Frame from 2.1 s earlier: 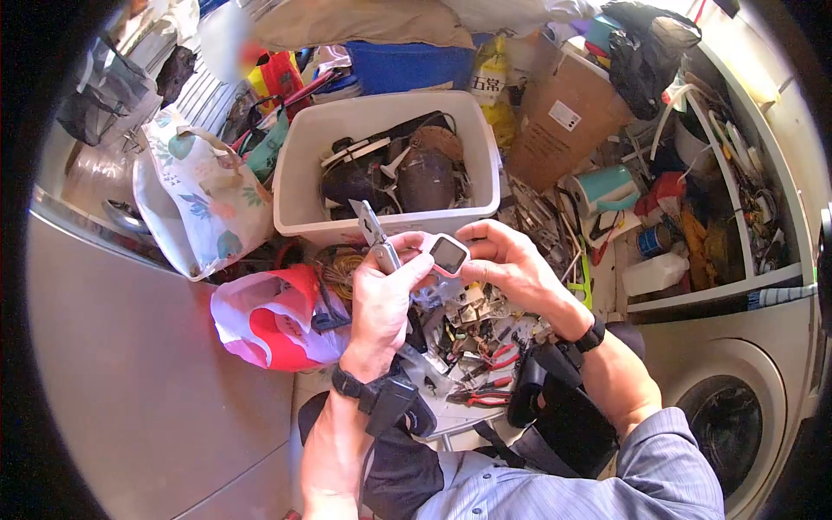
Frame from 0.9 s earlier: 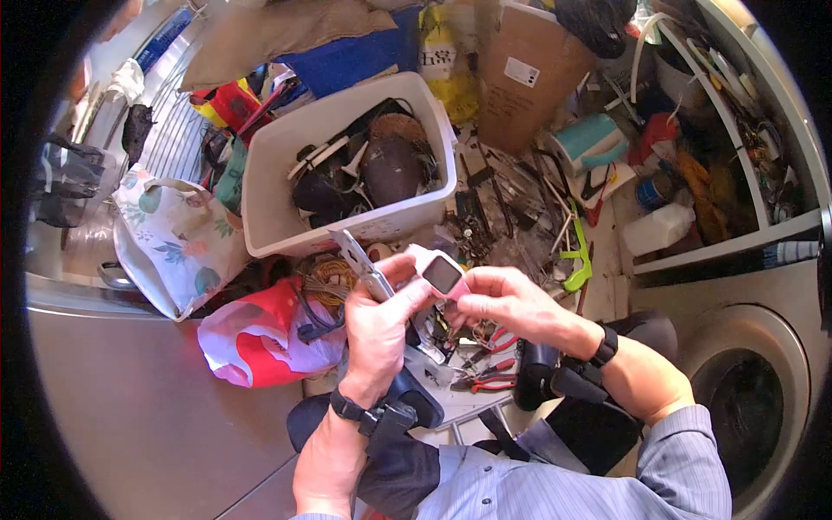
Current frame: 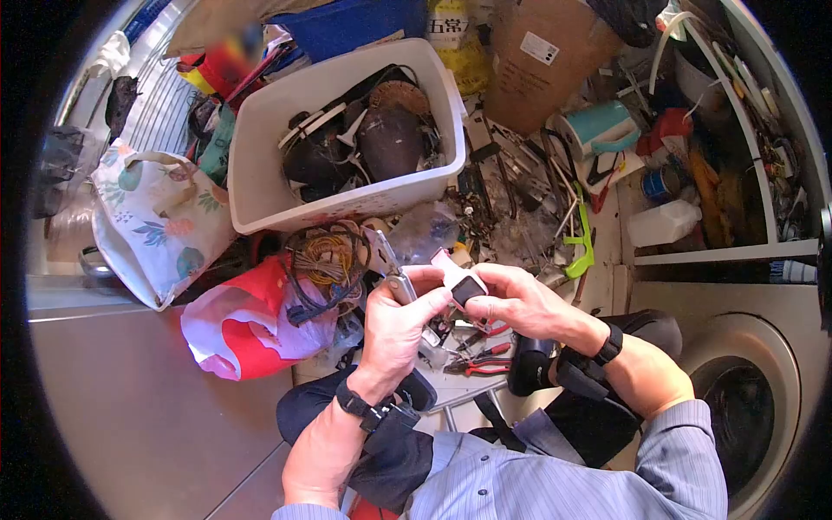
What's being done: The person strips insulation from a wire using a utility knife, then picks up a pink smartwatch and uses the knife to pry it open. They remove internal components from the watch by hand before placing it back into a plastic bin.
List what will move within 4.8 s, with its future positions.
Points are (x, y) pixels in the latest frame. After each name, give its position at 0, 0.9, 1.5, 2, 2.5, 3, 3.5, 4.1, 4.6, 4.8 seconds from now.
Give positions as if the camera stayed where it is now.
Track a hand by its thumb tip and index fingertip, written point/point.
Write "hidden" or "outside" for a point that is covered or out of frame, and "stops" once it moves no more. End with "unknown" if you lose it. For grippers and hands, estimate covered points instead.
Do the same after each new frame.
pink smartwatch: (467, 290) (455, 292) (462, 276) (454, 294) (448, 295) (447, 301) (447, 297) (462, 284) (476, 276) (477, 282)
metal folding utility knife: (400, 283) (368, 271) (399, 274) (395, 272) (386, 273) (391, 277) (398, 276) (398, 276) (417, 289) (422, 301)
left hand: (447, 291)/(446, 274) (415, 264)/(403, 257) (441, 271)/(438, 253) (438, 277)/(431, 251) (426, 271)/(418, 253) (432, 275)/(430, 263) (434, 273)/(435, 261) (428, 265)/(434, 250) (451, 292)/(460, 289) (459, 301)/(464, 304)
right hand: (468, 306)/(458, 299) (476, 317)/(466, 314) (486, 290)/(481, 282) (478, 319)/(473, 283) (473, 315)/(467, 302) (464, 329)/(465, 318) (474, 297)/(468, 305) (494, 265)/(487, 281) (505, 253)/(495, 273) (498, 260)/(489, 276)

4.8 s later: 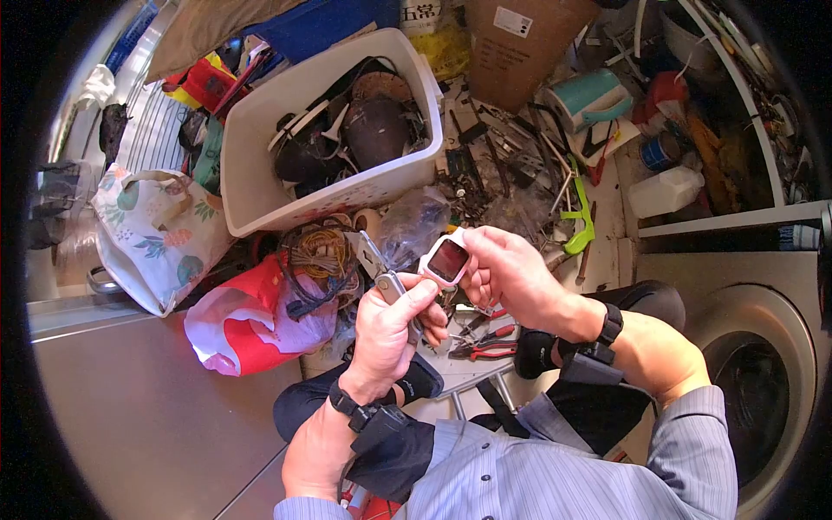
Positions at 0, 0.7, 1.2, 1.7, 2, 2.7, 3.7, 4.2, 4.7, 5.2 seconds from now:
pink smartwatch: (446, 261) (457, 274) (451, 274) (438, 281) (445, 281) (418, 275) (423, 300) (423, 306) stops
metal folding utility knife: (390, 285) (400, 301) (387, 305) (392, 318) (408, 330) (370, 312) (351, 303) (349, 307) stops
left hand: (427, 283)/(435, 285) (448, 301)/(456, 298) (434, 302)/(443, 301) (427, 314)/(431, 305) (429, 317)/(427, 313) (403, 309)/(415, 302) (383, 316)/(389, 309) (384, 319)/(392, 313) (382, 322)/(388, 314) (383, 322)/(392, 323)
right hand: (465, 237)/(460, 255) (465, 245)/(454, 298) (439, 291)/(448, 308) (438, 320)/(426, 298) (437, 307)/(429, 289) (438, 312)/(426, 256) (452, 291)/(473, 315) (450, 296)/(461, 323) (453, 305)/(450, 320) (454, 309)/(455, 323)

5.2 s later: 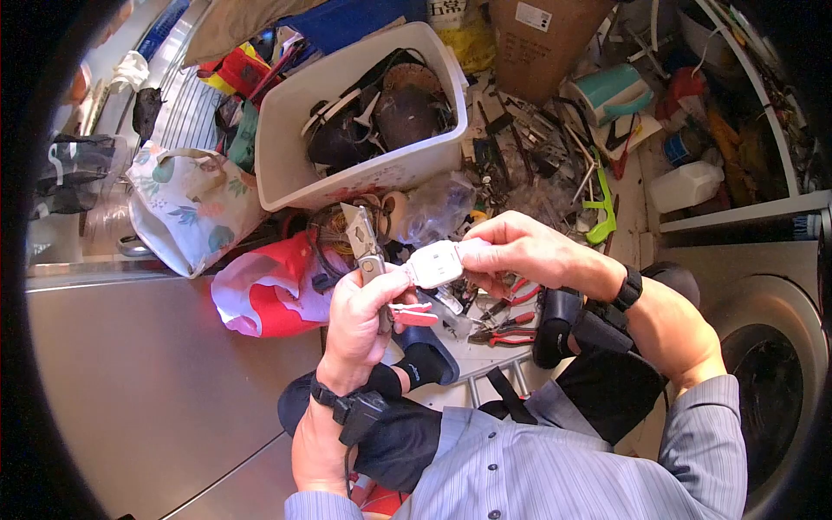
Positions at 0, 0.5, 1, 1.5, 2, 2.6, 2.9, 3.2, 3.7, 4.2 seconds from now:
metal folding utility knife: (370, 263) (376, 262) (367, 267) (373, 268) (385, 277) (392, 279) (382, 273) (383, 274) (373, 272) (374, 272)
left hand: (398, 273)/(407, 276) (396, 273)/(412, 287) (406, 271)/(409, 257) (413, 272)/(416, 261) (423, 280)/(422, 267) (428, 281)/(426, 268) (421, 276)/(423, 265) stops
right hand: (465, 262)/(466, 279) (467, 244)/(471, 272) (469, 260)/(459, 241) (457, 269)/(460, 253) (454, 270)/(453, 254) (457, 275)/(449, 254) (462, 276)/(446, 252) (459, 272)/(446, 254) (462, 280)/(446, 238) (459, 279)/(444, 257)

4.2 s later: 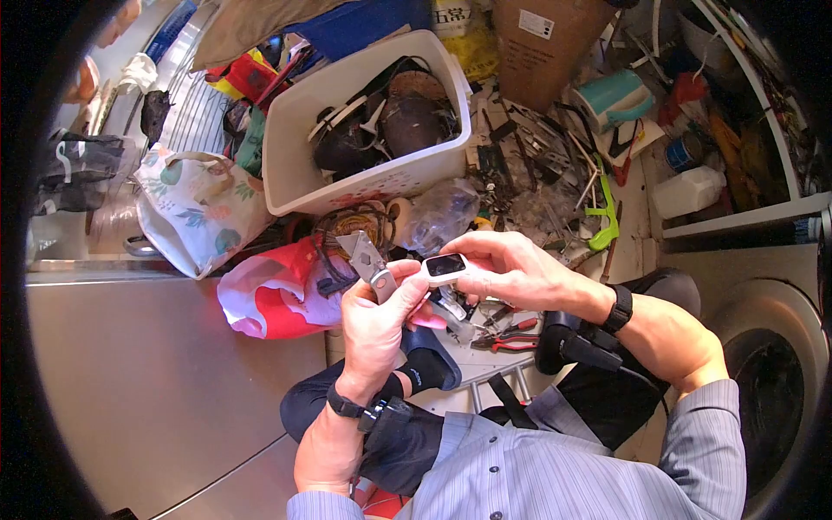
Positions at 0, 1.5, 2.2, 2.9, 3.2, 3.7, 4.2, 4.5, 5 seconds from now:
pink smartwatch: (445, 268) (453, 276) (446, 268) (450, 276) (455, 277) (459, 275) (456, 280) (452, 278) (451, 275)
metal folding utility knife: (377, 276) (379, 269) (380, 267) (391, 275) (413, 302) (435, 329) (443, 340) (438, 340) (436, 341)
left hand: (421, 277)/(422, 266) (400, 271)/(426, 279) (395, 263)/(420, 271) (432, 284)/(440, 281) (442, 304)/(437, 283) (431, 309)/(448, 280) (428, 328)/(443, 293) (423, 322)/(433, 292) (427, 309)/(429, 299)
right hand: (458, 283)/(445, 262) (460, 252)/(471, 293) (460, 252)/(459, 280) (463, 295)/(440, 240) (465, 292)/(459, 266) (468, 289)/(464, 256) (467, 297)/(457, 257) (473, 287)/(451, 255) (473, 293)/(447, 227)

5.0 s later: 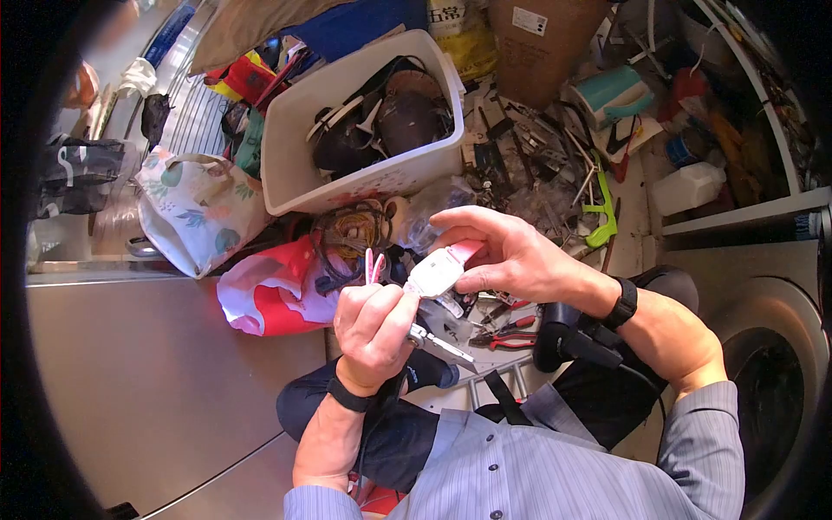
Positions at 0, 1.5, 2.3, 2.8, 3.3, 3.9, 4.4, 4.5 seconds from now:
pink smartwatch: (435, 272) (433, 269) (437, 255) (443, 261) (445, 277) stops
metal folding utility knife: (421, 337) (377, 280) (386, 268) (398, 275) (376, 290) (373, 298) (385, 298) (383, 299)
left hand: (414, 305)/(414, 296) (406, 281)/(415, 288) (403, 258)/(434, 272) (433, 289)/(443, 300) (420, 298)/(426, 316) (415, 306)/(419, 323) (433, 305)/(436, 319) (430, 306)/(433, 320)
right hand: (458, 290)/(432, 225) (459, 245)/(439, 249) (459, 230)/(462, 259) (464, 231)/(472, 253) (462, 244)/(481, 277) (459, 263)/(468, 285) (445, 279)/(467, 287) (447, 273)/(466, 287)

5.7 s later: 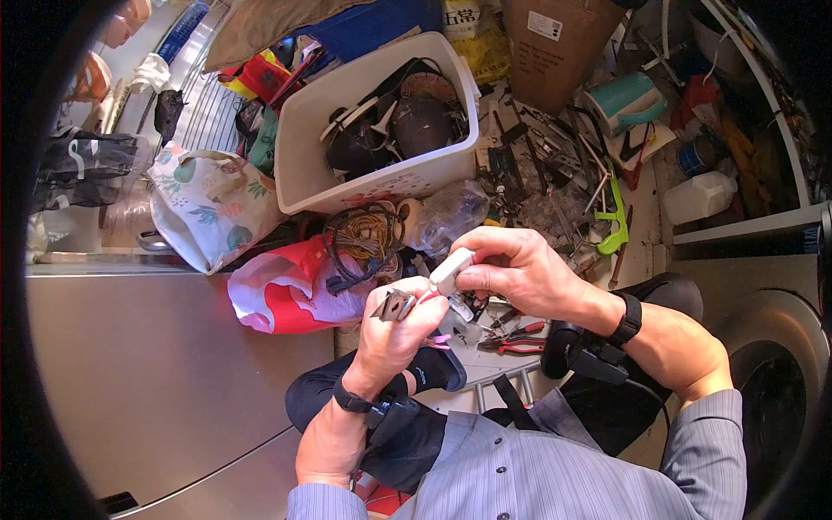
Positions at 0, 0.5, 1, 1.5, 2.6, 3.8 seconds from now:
pink smartwatch: (450, 269) (452, 268) (449, 268) (449, 274) (524, 227) (644, 240)
metal folding utility knife: (397, 305) (402, 282) (393, 279) (399, 303) (438, 247) (530, 206)
left hand: (441, 303)/(437, 314) (453, 296)/(442, 304) (453, 292)/(447, 256) (456, 301)/(438, 254) (487, 241)/(492, 265) (550, 216)/(545, 218)
right hand: (460, 280)/(449, 262) (464, 282)/(456, 259) (466, 288)/(453, 245) (469, 296)/(453, 246) (557, 317)/(537, 304) (621, 297)/(616, 310)

